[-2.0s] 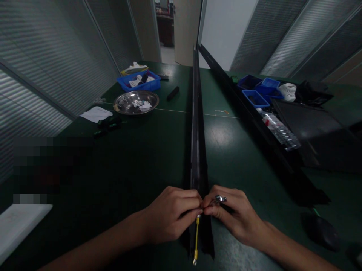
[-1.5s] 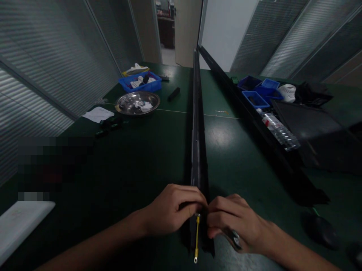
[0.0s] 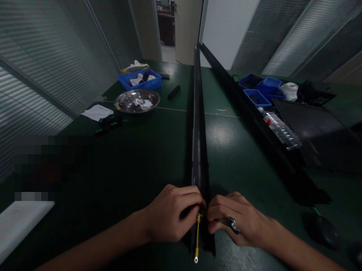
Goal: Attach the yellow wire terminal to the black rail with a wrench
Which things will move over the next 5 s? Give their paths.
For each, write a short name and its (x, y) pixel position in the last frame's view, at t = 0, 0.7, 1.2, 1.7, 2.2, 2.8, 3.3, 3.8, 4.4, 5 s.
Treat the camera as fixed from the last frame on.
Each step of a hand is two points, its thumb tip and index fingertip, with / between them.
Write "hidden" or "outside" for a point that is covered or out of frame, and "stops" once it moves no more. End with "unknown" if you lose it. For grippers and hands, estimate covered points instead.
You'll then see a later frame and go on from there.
small silver wrench: (233, 225) (223, 198) (212, 200) (207, 205) (209, 197) (211, 195) (223, 197) (228, 197) (228, 199) (226, 219)
left hand: (199, 209)/(205, 214) (199, 209)/(206, 214) (199, 208)/(199, 217) (199, 214)/(197, 218) (202, 210)/(205, 212) (201, 209)/(209, 209) (202, 212)/(206, 213) (204, 217)/(207, 210) (198, 206)/(208, 211) (201, 212)/(205, 216)
right hand: (213, 227)/(210, 225) (209, 207)/(205, 212) (204, 209)/(202, 217) (199, 216)/(198, 218) (207, 206)/(202, 210) (207, 203)/(208, 214) (214, 203)/(213, 209) (219, 204)/(216, 209) (215, 205)/(216, 209) (212, 218)/(209, 217)

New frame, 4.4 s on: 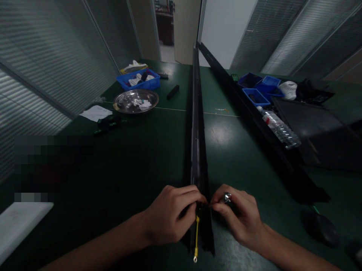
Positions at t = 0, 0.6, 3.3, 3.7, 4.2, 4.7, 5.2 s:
small silver wrench: (227, 199) (224, 219) (231, 219) (233, 219) (232, 237) (235, 208) (235, 199)
right hand: (214, 205)/(215, 208) (210, 217)/(207, 216) (218, 224)/(212, 224) (213, 233)/(212, 222) (209, 247)/(209, 230) (215, 208)/(212, 213) (215, 195)/(214, 207)

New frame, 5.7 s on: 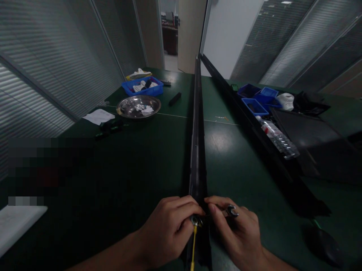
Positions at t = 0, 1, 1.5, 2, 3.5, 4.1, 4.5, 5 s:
small silver wrench: (231, 212) (229, 204) (228, 206) (231, 217) (219, 226) (218, 221) (218, 219) (219, 212)
yellow wire with ring terminals: (193, 246) (193, 257) (194, 257) (194, 256) (195, 252) stops
left hand: (193, 218)/(209, 220) (201, 226)/(207, 219) (200, 223)/(207, 221) (198, 225)/(208, 222) (196, 226)/(199, 230) (193, 221)/(197, 232) (200, 224)/(197, 232) (202, 222)/(201, 233)
right hand: (213, 208)/(208, 206) (211, 206)/(215, 214) (214, 216)/(213, 221) (215, 223)/(214, 227) (205, 231)/(200, 234) (205, 230)/(201, 233) (205, 226)/(196, 229) (226, 224)/(209, 222)

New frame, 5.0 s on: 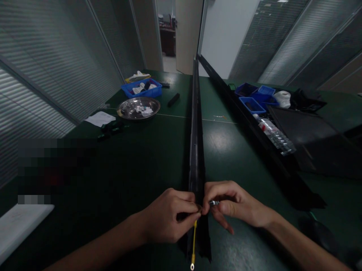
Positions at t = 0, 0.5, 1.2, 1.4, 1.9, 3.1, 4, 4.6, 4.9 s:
small silver wrench: (214, 203) (218, 210) (219, 225) (219, 229) (219, 231) (215, 238) (216, 232) (224, 216) (224, 217)
left hand: (200, 215)/(199, 226) (201, 215)/(204, 224) (192, 215)/(201, 223) (191, 216)/(200, 222) (194, 220)/(202, 223) (194, 224)/(199, 224) (194, 224)/(201, 224) (192, 214)/(200, 220) (192, 213)/(201, 218)
right hand: (221, 213)/(205, 213) (216, 223)/(210, 217) (215, 232)/(212, 226) (215, 235)/(211, 230) (215, 239)/(211, 234) (200, 247)/(200, 238) (204, 237)/(199, 229) (210, 218)/(206, 223) (210, 217)/(205, 223)

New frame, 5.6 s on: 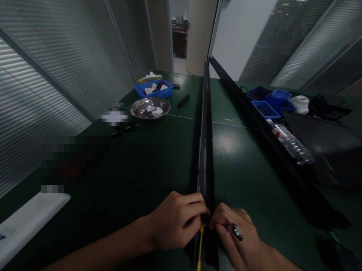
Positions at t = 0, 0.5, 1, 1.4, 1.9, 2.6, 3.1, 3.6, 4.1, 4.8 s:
small silver wrench: (236, 232) (235, 230) (236, 227) (236, 226) (236, 226) (236, 227) (235, 227) (234, 227) (233, 226) (231, 225)

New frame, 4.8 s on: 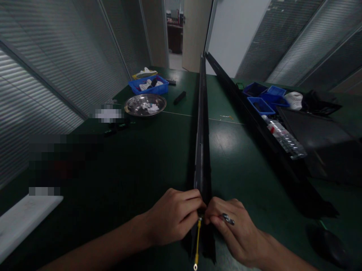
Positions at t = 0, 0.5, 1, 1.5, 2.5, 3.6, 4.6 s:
small silver wrench: (227, 219) (226, 218) (236, 210) (235, 223) (232, 236) (236, 229) (233, 227)
right hand: (214, 220)/(210, 227) (214, 220)/(208, 227) (219, 209)/(212, 218) (218, 215)/(211, 223) (215, 226)/(207, 229) (217, 219)/(210, 226) (217, 222)/(209, 227)

